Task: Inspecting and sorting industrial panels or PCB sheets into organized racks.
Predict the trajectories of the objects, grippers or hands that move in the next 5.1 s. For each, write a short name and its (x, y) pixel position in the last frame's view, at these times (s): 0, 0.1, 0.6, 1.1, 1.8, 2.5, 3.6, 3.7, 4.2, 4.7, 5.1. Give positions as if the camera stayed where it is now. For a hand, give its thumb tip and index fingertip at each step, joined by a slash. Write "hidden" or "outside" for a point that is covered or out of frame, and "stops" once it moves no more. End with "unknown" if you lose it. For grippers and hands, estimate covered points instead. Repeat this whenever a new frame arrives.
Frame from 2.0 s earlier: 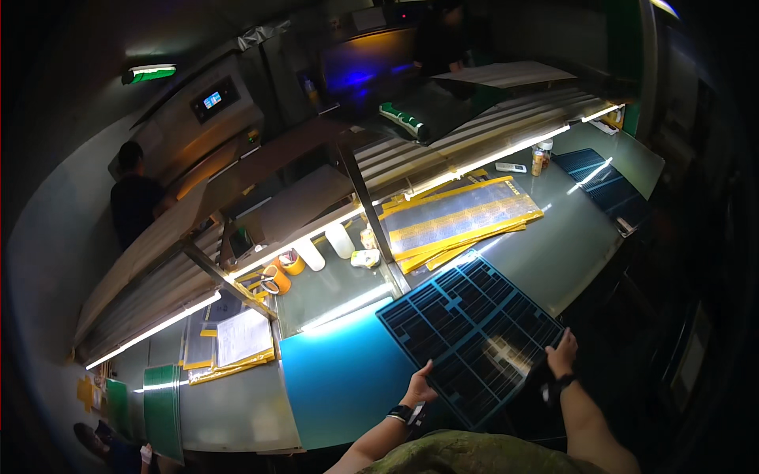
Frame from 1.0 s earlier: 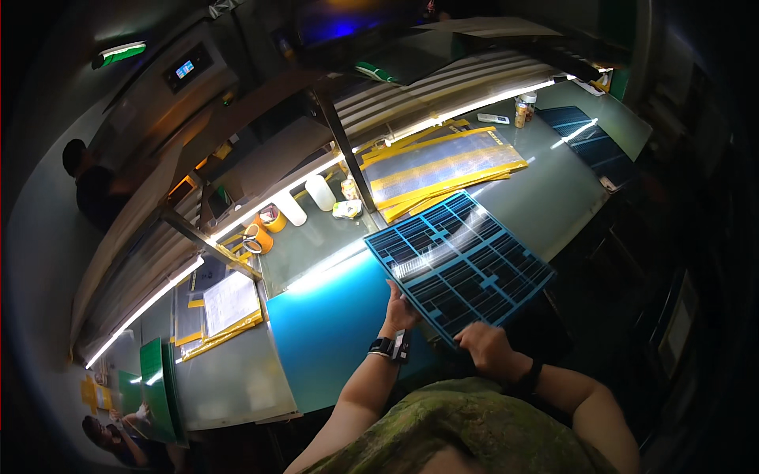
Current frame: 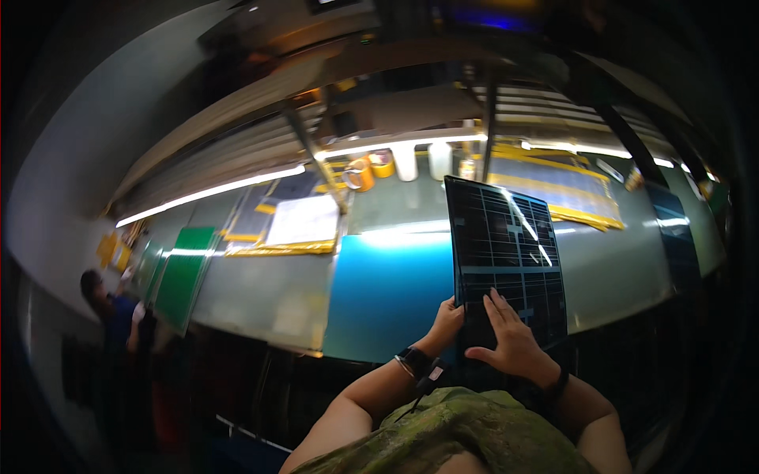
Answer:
square blue panel: (504, 273) (487, 269) (277, 364) (238, 456) (224, 404) (268, 320) (265, 313) stops
black circuit film with block pattern: (508, 270) (491, 267) (269, 321) (406, 229) (424, 292) (417, 299) (419, 308) (414, 310) (415, 301) stops
left hand: (473, 301)/(478, 299) (454, 303)/(460, 300) (289, 387)/(290, 383) (254, 469)/(251, 468) (235, 452)/(234, 447) (282, 376)/(296, 383) (335, 356)/(329, 359) (333, 358)/(326, 361) (333, 357)/(332, 361) stops
right hand: (468, 356)/(489, 305) (443, 354)/(465, 297) (338, 342)/(324, 338) (474, 215)/(444, 200) (475, 345)/(459, 343) (463, 371)/(455, 361) (493, 370)/(493, 378) (489, 374)/(489, 382) (495, 364)/(498, 366) stops

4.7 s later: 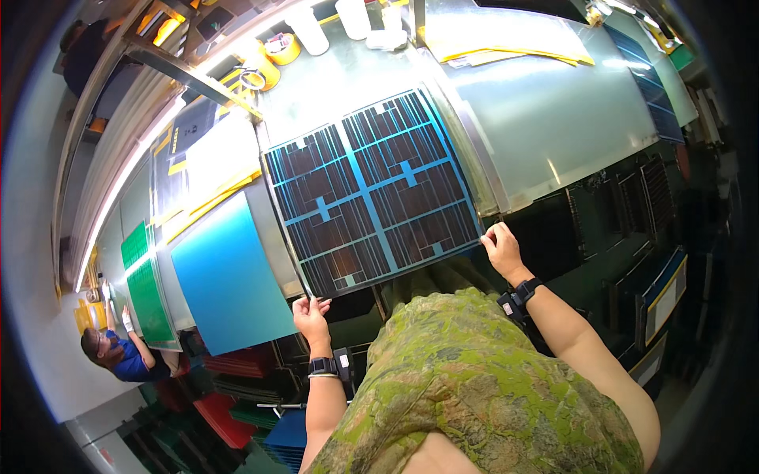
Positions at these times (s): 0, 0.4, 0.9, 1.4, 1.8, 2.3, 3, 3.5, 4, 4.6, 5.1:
black circuit film with block pattern: (368, 193) (368, 188) (374, 188) (372, 192) (375, 194) (373, 195) (376, 196) (375, 193) (354, 139) hidden hidden
square blue panel: (370, 192) (370, 192) (370, 192) (377, 190) (379, 195) (376, 198) (377, 198) (375, 193) (353, 139) (410, 180) (394, 179)
left hand: (313, 297)/(311, 298) (312, 291)/(311, 294) (311, 290)/(309, 292) (317, 291)/(314, 296) (321, 293)/(328, 299) (320, 278)/(298, 262) (302, 160)/(282, 151) (325, 286)/(303, 281) (172, 306)/(180, 286) (258, 328)/(267, 322) (273, 352)/(270, 341)
right hand: (485, 237)/(491, 237) (484, 236)/(489, 239) (490, 234)/(495, 237) (490, 233)/(495, 235) (481, 228)/(479, 207) (437, 112)/(432, 95) (469, 165)/(459, 145) (494, 218)/(474, 204) (508, 97)/(497, 100) (471, 108)/(473, 109) (229, 205)/(225, 214)

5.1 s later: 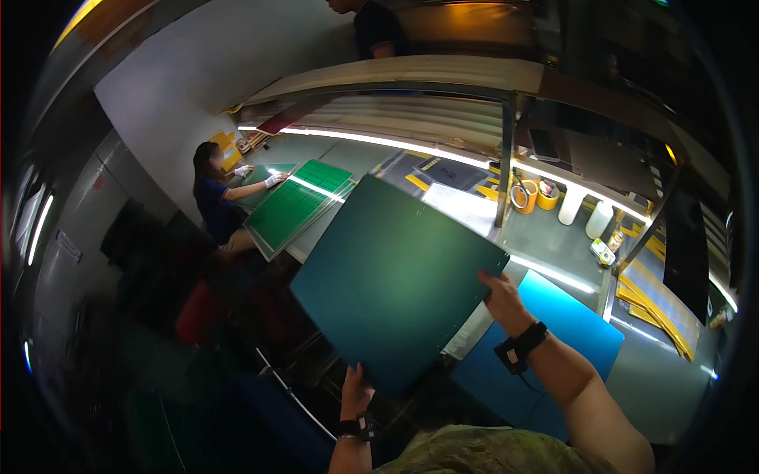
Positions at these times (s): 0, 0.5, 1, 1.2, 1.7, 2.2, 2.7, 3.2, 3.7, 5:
square blue panel: (397, 282) (370, 304) (368, 307) (370, 304) (363, 321) (269, 371) (316, 396) (337, 388) (340, 384) hidden
black circuit film with striped pattern: hidden (371, 301) (369, 304) (371, 301) (358, 289) (520, 185) (547, 344) (554, 341) (555, 338) (549, 332)
left hand: (356, 364)/(359, 355) (344, 360)/(376, 341) (346, 365)/(378, 345) (350, 363)/(380, 344) (365, 351)/(363, 346) (260, 411)/(260, 406) (334, 409)/(331, 411) (360, 406)/(361, 410) (366, 403)/(363, 404) (399, 373)/(392, 379)
right hand: (480, 270)/(467, 269) (407, 391)/(402, 366) (408, 387)/(408, 370) (417, 372)/(413, 368) (414, 335)/(410, 335) (651, 290)/(645, 267) (571, 414)/(560, 407) (583, 411)/(573, 405) (581, 408)/(573, 402) (591, 403)/(585, 390)

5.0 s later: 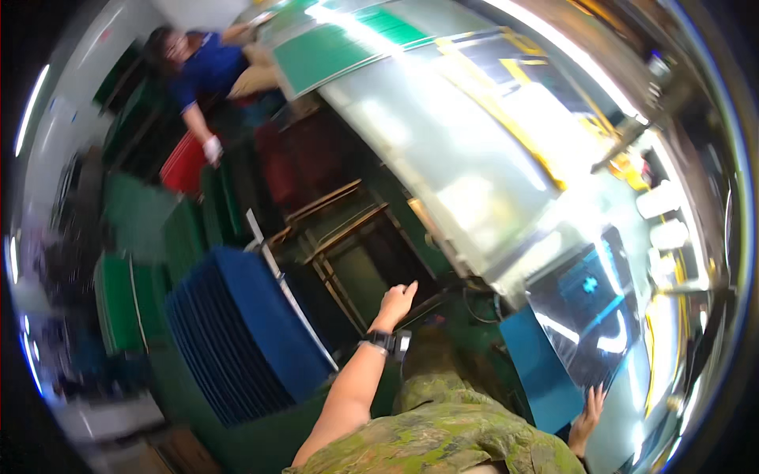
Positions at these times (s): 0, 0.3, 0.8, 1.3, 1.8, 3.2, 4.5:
black circuit film with striped pattern: (587, 310) (585, 330) (553, 340) (583, 347) (579, 345) (588, 327) (579, 339)
left hand: (420, 285)/(405, 285) (499, 283)/(498, 302) (471, 298)/(464, 298) (488, 317)/(485, 313) (483, 317)/(479, 314) (496, 307)/(492, 300) (573, 258)/(580, 233)
right hand: (588, 406)/(590, 391) (568, 427)/(567, 416) (501, 424)/(499, 424) (529, 432)/(530, 435) (527, 430)/(527, 434) (544, 417)/(544, 421) (612, 353)/(622, 343)

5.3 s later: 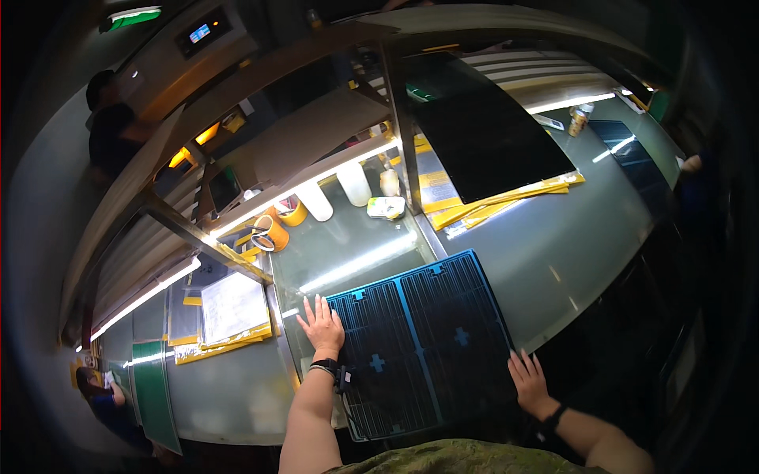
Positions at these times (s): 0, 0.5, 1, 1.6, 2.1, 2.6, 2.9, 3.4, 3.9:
square blue panel: (419, 350) (416, 346) (386, 303) (539, 38) (508, 26) (508, 26) (508, 26) hidden hidden
black circuit film with striped pattern: (419, 350) (417, 347) (391, 309) (544, 37) (508, 26) (508, 26) (508, 26) hidden hidden
long blue panel with black patterned film: (480, 130) (480, 130) (480, 130) (480, 130) (480, 130) (539, 217) (570, 294) (545, 272) (545, 272)
left hand: (334, 314)/(322, 299) (353, 404)/(326, 397) (320, 415)/(328, 402) (420, 376)/(424, 369) (373, 404)/(380, 401) (407, 360)/(414, 359) (469, 332)/(472, 333) (459, 355)/(458, 357) (458, 381)/(452, 378)
right hand: (517, 379)/(512, 361) (517, 361)/(510, 365) (526, 378)/(513, 364) (525, 66)/(520, 63) (514, 178)/(489, 186) (590, 317)/(587, 303) (605, 380)/(603, 362) (552, 399)/(548, 394) outside

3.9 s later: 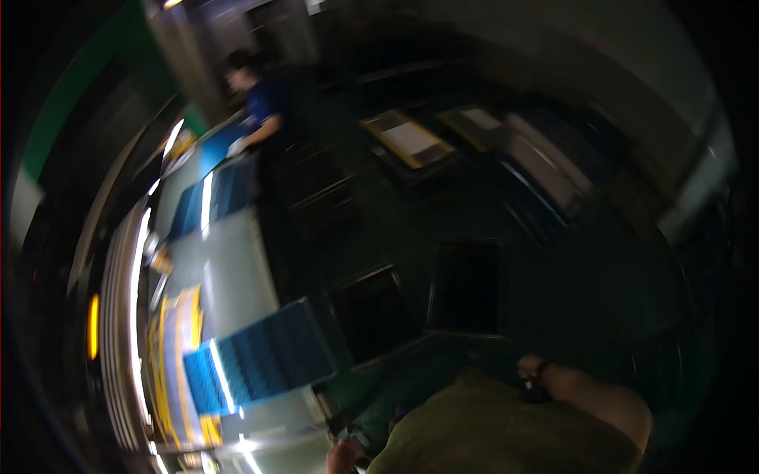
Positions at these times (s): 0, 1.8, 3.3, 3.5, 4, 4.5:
long blue panel with grey back: (549, 160) (519, 114) outside outside outside outside
left hand: (352, 441)/(350, 444) (435, 368)/(435, 369) outside outside outside unknown
right hand: (508, 372)/(508, 375) (575, 143)/(575, 141) (329, 353)/(315, 352) (320, 349)/(310, 348) (335, 318)/(332, 315) (348, 370)/(326, 360)

